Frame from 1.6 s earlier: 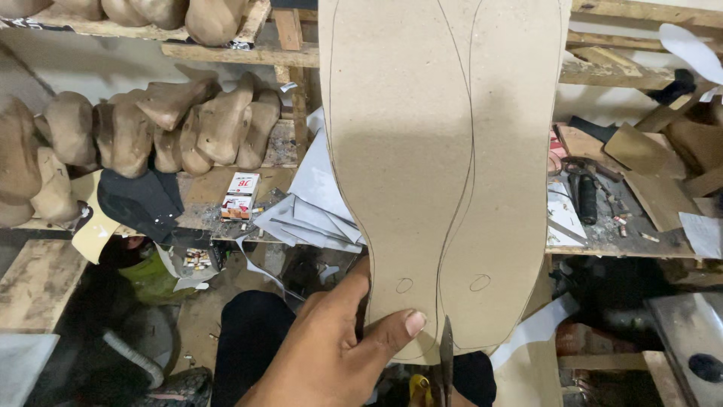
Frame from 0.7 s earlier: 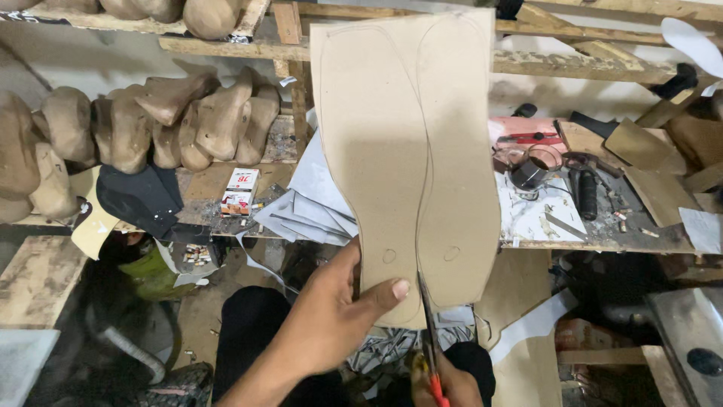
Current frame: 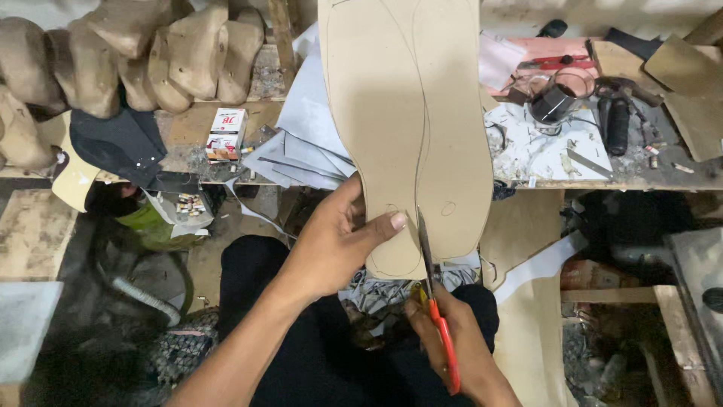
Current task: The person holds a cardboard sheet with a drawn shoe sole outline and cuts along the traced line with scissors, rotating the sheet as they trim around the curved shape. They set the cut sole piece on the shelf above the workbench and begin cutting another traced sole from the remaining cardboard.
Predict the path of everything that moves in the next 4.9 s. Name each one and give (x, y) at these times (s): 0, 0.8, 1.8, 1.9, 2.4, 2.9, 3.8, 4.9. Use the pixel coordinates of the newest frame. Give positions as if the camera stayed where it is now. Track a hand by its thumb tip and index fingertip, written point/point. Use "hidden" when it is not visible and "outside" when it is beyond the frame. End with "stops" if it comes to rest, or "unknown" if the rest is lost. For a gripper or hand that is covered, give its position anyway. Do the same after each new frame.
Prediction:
cardboard sheet with traced sole outline: (407, 130) (413, 136) (412, 148) (413, 162) (410, 168) (406, 163) (402, 163) (400, 195)
red and yellow handled scissors: (433, 300) (439, 303) (440, 307) (442, 310) (442, 308) (443, 316) (439, 303) (439, 264)
left hand: (402, 221)/(399, 179) (409, 230)/(407, 188) (395, 220)/(394, 197) (405, 230)/(405, 211) (412, 240)/(409, 218) (408, 238)/(406, 218) (406, 241)/(403, 221) (412, 253)/(406, 238)
right hand: (411, 311)/(412, 310) (416, 307)/(410, 293) (423, 328)/(421, 322) (411, 323)/(405, 309) (414, 321)/(407, 307) (407, 323)/(402, 281) (409, 311)/(407, 282) (420, 306)/(404, 286)

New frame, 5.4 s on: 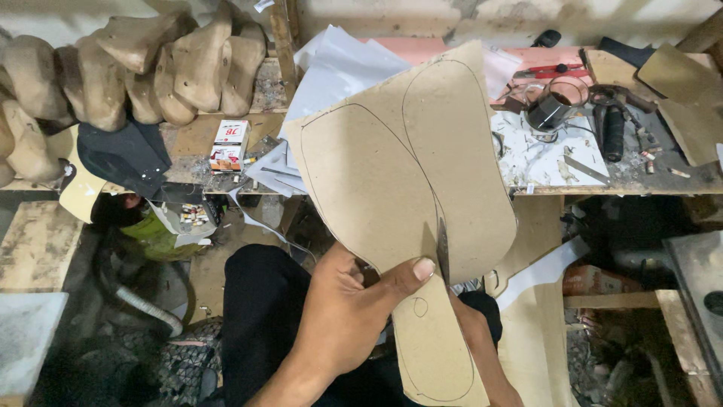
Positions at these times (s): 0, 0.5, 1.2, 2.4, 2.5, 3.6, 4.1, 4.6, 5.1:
cardboard sheet with traced sole outline: (404, 206) (406, 203) (404, 234) (404, 242) (413, 264) (409, 275) (406, 287) (410, 300) (399, 295)
red and yellow handled scissors: (445, 262) (444, 257) (449, 284) (451, 315) (457, 311) (460, 313) (458, 307) (464, 307) (457, 297)
left hand: (423, 267)/(413, 245) (420, 259)/(409, 238) (415, 259)/(407, 238) (394, 235)/(389, 203) (410, 245)/(403, 209) (413, 252)/(405, 196) (415, 234)/(418, 208) (425, 245)/(426, 219) (415, 220)/(421, 207)
right hand: (430, 317)/(425, 287) (426, 324)/(423, 292) (425, 334)/(422, 290) (442, 323)/(433, 310) (447, 324)/(431, 298) (441, 318)/(434, 303) (436, 317)/(435, 299) (441, 319)/(434, 295) (441, 313)/(435, 300)

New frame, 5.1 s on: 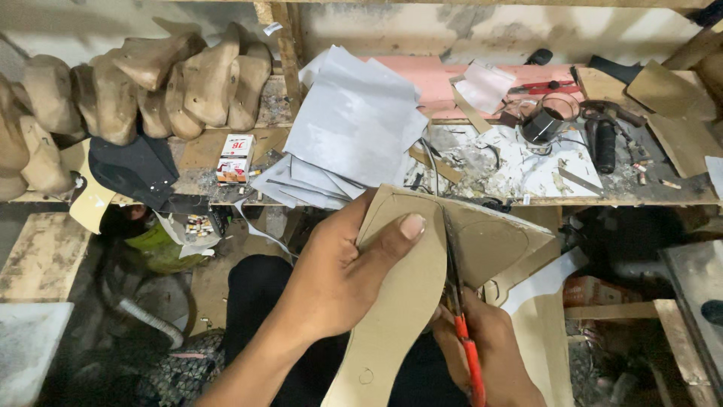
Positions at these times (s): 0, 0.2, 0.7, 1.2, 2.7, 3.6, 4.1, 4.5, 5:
cardboard sheet with traced sole outline: (401, 300) (394, 307) (371, 307) (351, 307) (297, 196) (323, 141) (345, 96) (366, 86) (389, 90)
red and yellow handled scissors: (458, 305) (455, 286) (458, 289) (483, 300) (472, 270) (506, 266) (514, 278) (515, 287) (511, 303)
left hand: (415, 227)/(421, 215) (426, 226)/(433, 219) (428, 229)/(433, 226) (439, 235)/(443, 234) (436, 209)/(439, 192) (465, 199)/(468, 190) (468, 190)/(465, 169) (460, 189)/(457, 166) (453, 199)/(449, 164)
right hand: (441, 321)/(436, 309) (438, 306)/(432, 291) (438, 301)/(436, 295) (457, 307)/(463, 312) (442, 273)/(436, 278) (471, 269)/(467, 285) (477, 280)/(476, 291) (490, 296)/(480, 284) (485, 305)/(489, 314)

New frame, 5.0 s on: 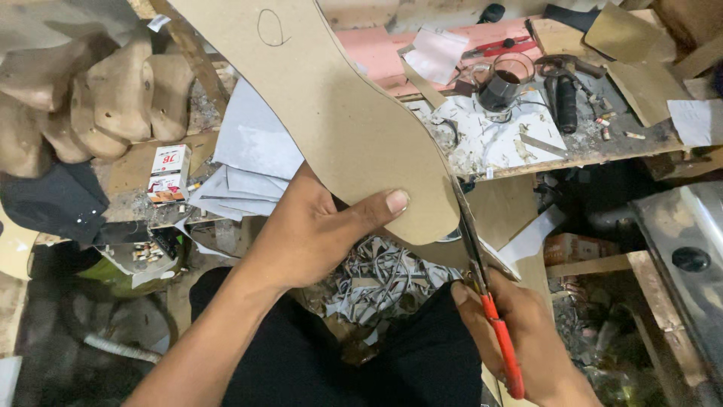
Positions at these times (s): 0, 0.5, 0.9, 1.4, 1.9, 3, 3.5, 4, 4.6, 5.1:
cardboard sheet with traced sole outline: (311, 85) (329, 111) (326, 116) (346, 154) (348, 159) (371, 219) (386, 246) (392, 250) (399, 283) (406, 278)
red and yellow handled scissors: (483, 288) (479, 295) (475, 298) (468, 305) (466, 305) (447, 310) (461, 332) (435, 237) (429, 236) (425, 234)
left hand: (399, 200)/(395, 158) (409, 240)/(409, 199) (400, 250)/(407, 207) (391, 242)/(376, 188) (385, 246)/(378, 188) (373, 234)/(372, 199) (385, 242)/(382, 210) (393, 245)/(386, 200) (394, 261)/(395, 228) (397, 257)/(397, 232)
right hand: (457, 294)/(464, 302) (451, 302)/(449, 302) (446, 302)/(440, 290) (440, 314)/(430, 276) (444, 320)/(433, 288) (430, 328)/(429, 308) (417, 312)/(404, 283) (437, 303)/(415, 306) (414, 311)/(409, 301) (418, 300)/(411, 292)

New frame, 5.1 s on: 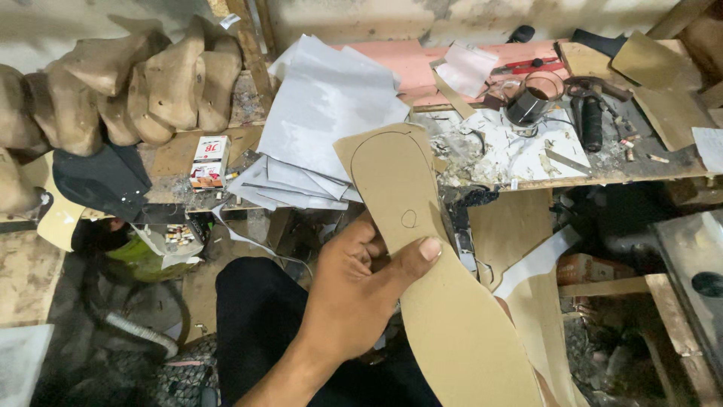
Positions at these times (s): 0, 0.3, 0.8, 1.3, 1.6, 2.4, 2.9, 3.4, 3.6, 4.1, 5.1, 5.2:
cardboard sheet with traced sole outline: (435, 271) (428, 257) (440, 293) (436, 293) (425, 297) (414, 306) (398, 313) (380, 317) (368, 319) (333, 329) (270, 235) (275, 212)
red and yellow handled scissors: (446, 238) (443, 238) (444, 248) (443, 248) (433, 247) (447, 288) (443, 284) (451, 286) (457, 292) (471, 308) (464, 292) (447, 286)
left hand: (429, 249)/(427, 228) (414, 214)/(414, 201) (414, 229)/(410, 208) (412, 232)/(409, 209) (403, 218)/(399, 194) (410, 230)/(414, 215) (411, 227)/(417, 219) (417, 234)/(428, 234) (419, 236)/(430, 237) (413, 251)/(420, 252) (421, 225)/(428, 197) (414, 225)/(407, 202)
right hand: (436, 300)/(429, 294) (430, 294)/(421, 288) (429, 287)/(419, 283) (424, 304)/(419, 284) (418, 312)/(416, 291) (418, 311)/(418, 283) (426, 299)/(414, 273) (425, 297)/(418, 283) (427, 304)/(418, 292) (441, 316)/(441, 302) (439, 306)/(444, 313) (424, 297)/(427, 296)

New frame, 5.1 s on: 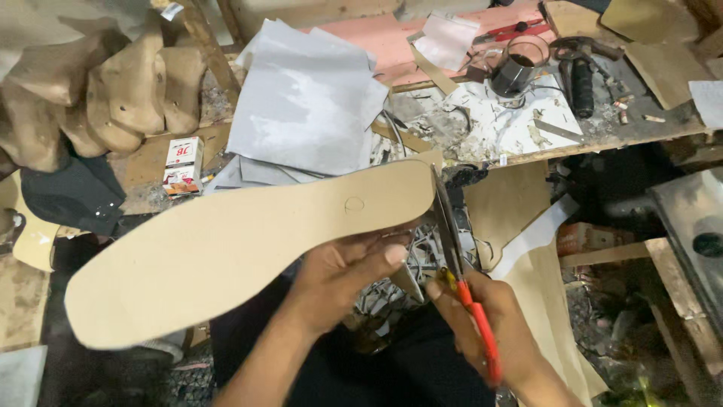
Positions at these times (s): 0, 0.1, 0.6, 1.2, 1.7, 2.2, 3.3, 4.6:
cardboard sheet with traced sole outline: (243, 243) (248, 217) (227, 240) (199, 162) (225, 98) (293, 93) (323, 105) (407, 290)
red and yellow handled scissors: (460, 277) (441, 273) (446, 258) (459, 269) (461, 281) (460, 294) (459, 291) (473, 298)
left hand: (402, 219)/(409, 186) (395, 218)/(389, 193) (403, 216)/(406, 208) (401, 210)/(406, 191) (393, 207)/(398, 189) (385, 213)/(392, 198) (390, 231)/(404, 211) (401, 221)/(402, 207)
right hand: (435, 294)/(440, 300) (418, 287)/(422, 285) (416, 264)/(408, 249) (427, 278)/(435, 293) (437, 293)/(436, 290) (438, 301)/(440, 303) (438, 299)/(439, 300) (428, 335)/(424, 305)

